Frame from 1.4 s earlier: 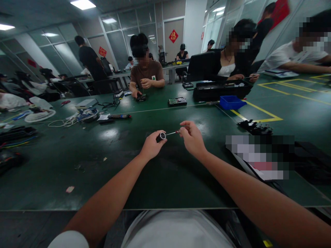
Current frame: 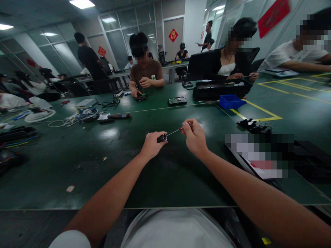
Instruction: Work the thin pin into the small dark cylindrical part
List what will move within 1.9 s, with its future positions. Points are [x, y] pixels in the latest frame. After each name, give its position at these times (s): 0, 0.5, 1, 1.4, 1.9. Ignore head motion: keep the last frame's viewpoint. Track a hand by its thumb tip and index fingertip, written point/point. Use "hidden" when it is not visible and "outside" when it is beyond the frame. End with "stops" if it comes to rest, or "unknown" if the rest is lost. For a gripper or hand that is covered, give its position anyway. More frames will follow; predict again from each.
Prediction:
dark cylinder with silver rim: [162, 138] [163, 139] [157, 133] [164, 142] [164, 141]
left hand: [166, 142]/[167, 134] [167, 143]/[168, 135] [162, 134]/[161, 128] [171, 145]/[168, 143] [170, 144]/[168, 142]

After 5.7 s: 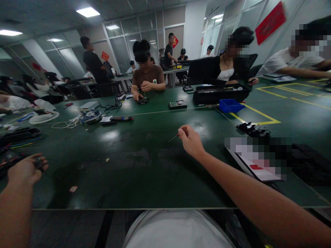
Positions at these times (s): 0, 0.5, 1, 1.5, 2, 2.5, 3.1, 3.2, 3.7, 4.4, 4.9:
dark cylinder with silver rim: hidden [38, 164] [37, 162] [79, 144] [154, 134] [163, 139] stops
right hand: [179, 129]/[178, 132] [179, 129]/[178, 132] [179, 129]/[178, 132] [179, 129]/[178, 132] [180, 129]/[179, 131] [182, 127]/[180, 129] [179, 128]/[180, 131] [178, 129]/[179, 131] [180, 129]/[176, 127] [180, 126]/[177, 129] [181, 127]/[178, 125]

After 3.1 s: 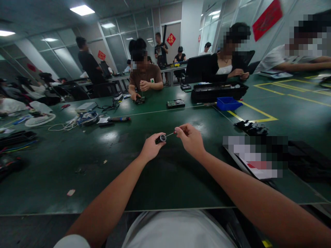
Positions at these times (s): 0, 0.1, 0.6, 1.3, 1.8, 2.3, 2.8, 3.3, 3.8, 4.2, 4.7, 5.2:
small round dark insert: hidden hidden hidden hidden hidden hidden hidden hidden hidden hidden [164, 139] [171, 146]
left hand: [164, 143]/[166, 134] [164, 142]/[165, 134] [164, 143]/[166, 135] [165, 144]/[167, 136] [165, 142]/[166, 134] [165, 142]/[166, 134] [164, 142]/[165, 134] [165, 143]/[165, 134] [164, 142]/[164, 134] [164, 143]/[165, 134] [164, 144]/[164, 135] [161, 138]/[159, 132]
right hand: [176, 128]/[177, 131] [175, 129]/[177, 131] [177, 129]/[174, 127] [177, 126]/[174, 129] [178, 126]/[175, 125] [184, 123]/[182, 127] [178, 128]/[176, 130] [178, 127]/[177, 130] [176, 129]/[174, 131] [181, 126]/[179, 129] stops

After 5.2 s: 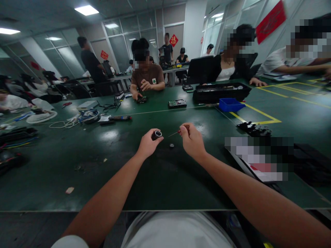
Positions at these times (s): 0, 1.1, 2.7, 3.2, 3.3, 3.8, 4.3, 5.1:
dark cylinder with silver rim: hidden hidden hidden hidden hidden [94, 139] [165, 141] [165, 142]

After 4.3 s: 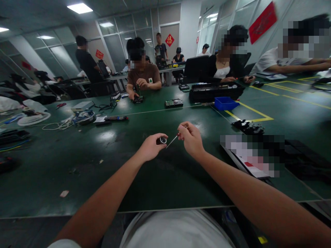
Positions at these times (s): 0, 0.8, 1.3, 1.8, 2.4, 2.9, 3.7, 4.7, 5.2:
thin red-handled screwdriver: [177, 136] [176, 133] [172, 133] [174, 131] [174, 132] [172, 131] stops
left hand: [166, 145]/[168, 138] [166, 147]/[167, 137] [163, 144]/[164, 135] [163, 144]/[164, 135] [163, 144]/[164, 134] stops
right hand: [179, 126]/[178, 131] [178, 126]/[177, 129] [173, 131]/[173, 131] [179, 123]/[177, 127] [178, 125]/[176, 128] [177, 126]/[175, 128] [176, 127]/[174, 126] [174, 128]/[173, 129] [174, 128]/[173, 129]

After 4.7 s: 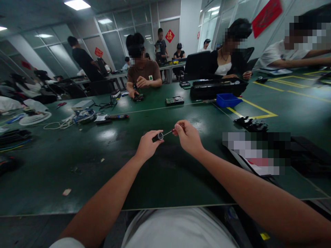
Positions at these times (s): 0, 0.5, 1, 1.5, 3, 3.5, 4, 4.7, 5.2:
small round dark insert: hidden hidden hidden hidden hidden hidden hidden [164, 141] [170, 146]
left hand: [162, 141]/[163, 131] [162, 140]/[163, 131] [162, 140]/[162, 131] [161, 140]/[162, 131] [162, 142]/[164, 132] [162, 143]/[164, 133] [163, 144]/[164, 134] [164, 146]/[165, 135] [159, 134]/[159, 128]

